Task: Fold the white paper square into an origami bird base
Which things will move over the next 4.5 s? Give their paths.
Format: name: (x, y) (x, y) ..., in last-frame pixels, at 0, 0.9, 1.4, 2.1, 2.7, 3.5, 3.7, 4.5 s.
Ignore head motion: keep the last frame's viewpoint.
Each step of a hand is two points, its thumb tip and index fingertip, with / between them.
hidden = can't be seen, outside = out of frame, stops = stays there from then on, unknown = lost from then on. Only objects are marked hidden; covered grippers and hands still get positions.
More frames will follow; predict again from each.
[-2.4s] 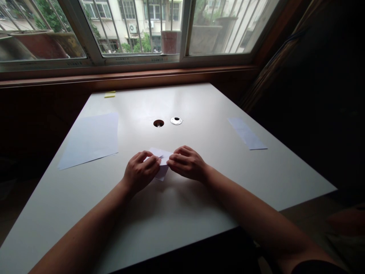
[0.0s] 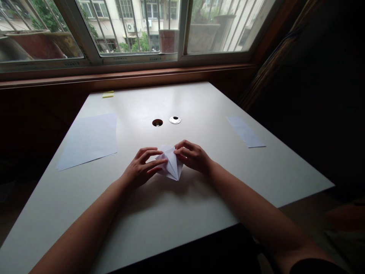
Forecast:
folded white origami paper: (171, 163) (170, 170) (169, 168) (161, 157) (160, 156) (161, 161) stops
left hand: (160, 167)/(167, 160) (161, 173)/(172, 169) (160, 170)/(171, 167) (154, 161)/(161, 155) (152, 159)/(159, 153) (156, 162)/(162, 156) (159, 164)/(166, 159) (159, 166)/(165, 163)
right hand: (177, 155)/(176, 155) (173, 161)/(170, 161) (173, 159)/(170, 159) (174, 160)/(173, 157) (174, 161)/(173, 158) (172, 159)/(169, 158) (169, 162)/(166, 161) (168, 165)/(167, 163)

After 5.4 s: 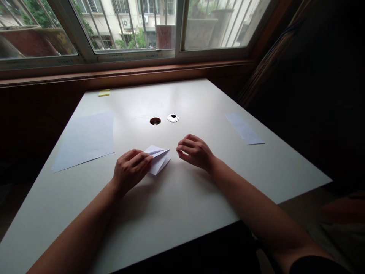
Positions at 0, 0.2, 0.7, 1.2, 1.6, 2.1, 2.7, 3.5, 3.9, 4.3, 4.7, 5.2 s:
folded white origami paper: (157, 158) (158, 159) (160, 160) (160, 161) (159, 163) (162, 157) (163, 155) (161, 158) (161, 159) (163, 164) (161, 164) (159, 165)
left hand: (150, 162)/(155, 158) (150, 163)/(155, 159) (152, 164)/(157, 160) (153, 164)/(158, 161) (155, 164)/(159, 161) (150, 161)/(154, 159) (145, 160)/(150, 159) (149, 159)/(155, 154) (148, 158)/(154, 155) (149, 161)/(158, 158) (156, 167)/(160, 157) (157, 165)/(161, 154)
right hand: (180, 150)/(178, 153) (180, 149)/(178, 152) (174, 155)/(171, 155) (169, 158)/(168, 158) (167, 159)/(165, 160) (174, 154)/(170, 154) (178, 152)/(174, 152) (174, 156)/(171, 155) (174, 159)/(173, 158) (172, 161)/(167, 161) (168, 169)/(164, 165) (165, 175)/(161, 168)

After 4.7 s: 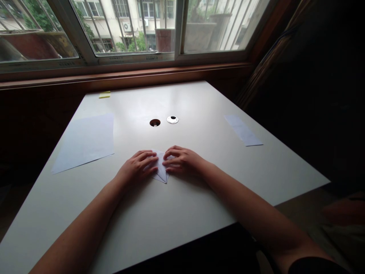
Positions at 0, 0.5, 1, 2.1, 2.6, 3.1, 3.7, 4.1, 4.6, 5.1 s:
folded white origami paper: (161, 166) (159, 166) (157, 161) (164, 153) (163, 153) (165, 153) (166, 154) (166, 165) (164, 163) (163, 163)
left hand: (156, 168)/(160, 159) (157, 167)/(161, 156) (152, 160)/(154, 151) (157, 175)/(165, 171) (159, 177)/(166, 174) (158, 177)/(166, 174) (156, 173)/(159, 173) (156, 168)/(156, 166) stops
right hand: (168, 171)/(164, 167) (165, 177)/(161, 169) (164, 172)/(160, 172) (169, 164)/(166, 163) (169, 164)/(166, 162) (170, 159)/(166, 147) (173, 157)/(174, 152) (170, 166)/(173, 165) (170, 166)/(171, 166) (170, 168)/(172, 170)

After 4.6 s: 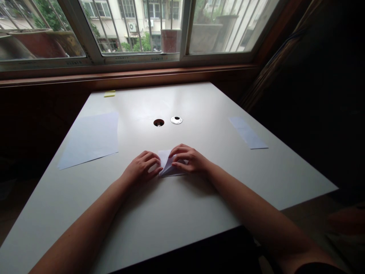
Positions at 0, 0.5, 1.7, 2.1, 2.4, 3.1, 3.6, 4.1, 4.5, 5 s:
left hand: (161, 169)/(160, 166) (161, 169)/(160, 167) (159, 170)/(163, 167) (158, 167)/(165, 164) (158, 168)/(165, 164) (163, 173)/(167, 163) (161, 171)/(167, 162) (157, 166)/(165, 161) (156, 163)/(160, 162) (156, 163)/(158, 163)
right hand: (174, 166)/(175, 167) (174, 168)/(176, 170) (174, 161)/(172, 161) (175, 162)/(171, 161) (175, 162)/(170, 163) (177, 157)/(173, 160) (176, 159)/(174, 160) (174, 160)/(173, 162) (175, 159)/(173, 161) (177, 155)/(175, 155)

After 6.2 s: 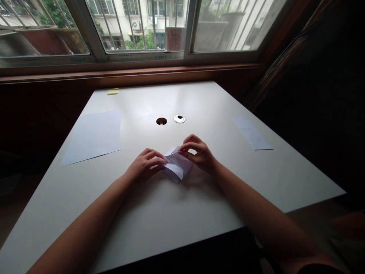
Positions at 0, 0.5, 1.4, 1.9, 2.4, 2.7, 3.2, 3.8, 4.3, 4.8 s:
folded white origami paper: (177, 164) (177, 166) (174, 166) (175, 156) (174, 150) (174, 152) (172, 152) (170, 156) (176, 153) (176, 153)
left hand: (164, 167)/(167, 163) (163, 169)/(168, 168) (162, 166)/(166, 164) (157, 160)/(159, 160) (156, 160)/(157, 160) (160, 166)/(160, 168) (162, 168)/(160, 170) (165, 171)/(163, 174) (165, 172)/(163, 174) (167, 172)/(165, 171)
right hand: (181, 153)/(179, 152) (178, 158)/(175, 158) (174, 160)/(174, 162) (187, 147)/(188, 148) (191, 146)/(193, 148) (188, 148)/(192, 144) (182, 149)/(177, 142) (179, 154)/(173, 140) (186, 142)/(184, 143) (185, 142)/(184, 147)

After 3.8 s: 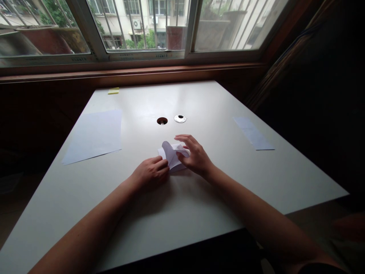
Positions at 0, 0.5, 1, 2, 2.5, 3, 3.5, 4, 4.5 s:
folded white origami paper: (172, 156) (178, 153) (177, 153) (174, 164) (172, 165) (173, 164) (174, 164) (172, 163) (168, 159)
left hand: (166, 171)/(164, 174) (167, 172)/(164, 175) (168, 173)/(167, 171) (163, 164)/(165, 156) (161, 166)/(165, 150) (165, 169)/(166, 148) (168, 171)/(167, 149) (166, 166)/(165, 148) (163, 165)/(163, 145)
right hand: (180, 154)/(174, 140) (187, 142)/(185, 143) (186, 143)/(186, 147) (176, 153)/(174, 143) (178, 164)/(173, 146) (184, 168)/(174, 149) (182, 167)/(173, 149) (177, 171)/(168, 150) (171, 168)/(167, 144)

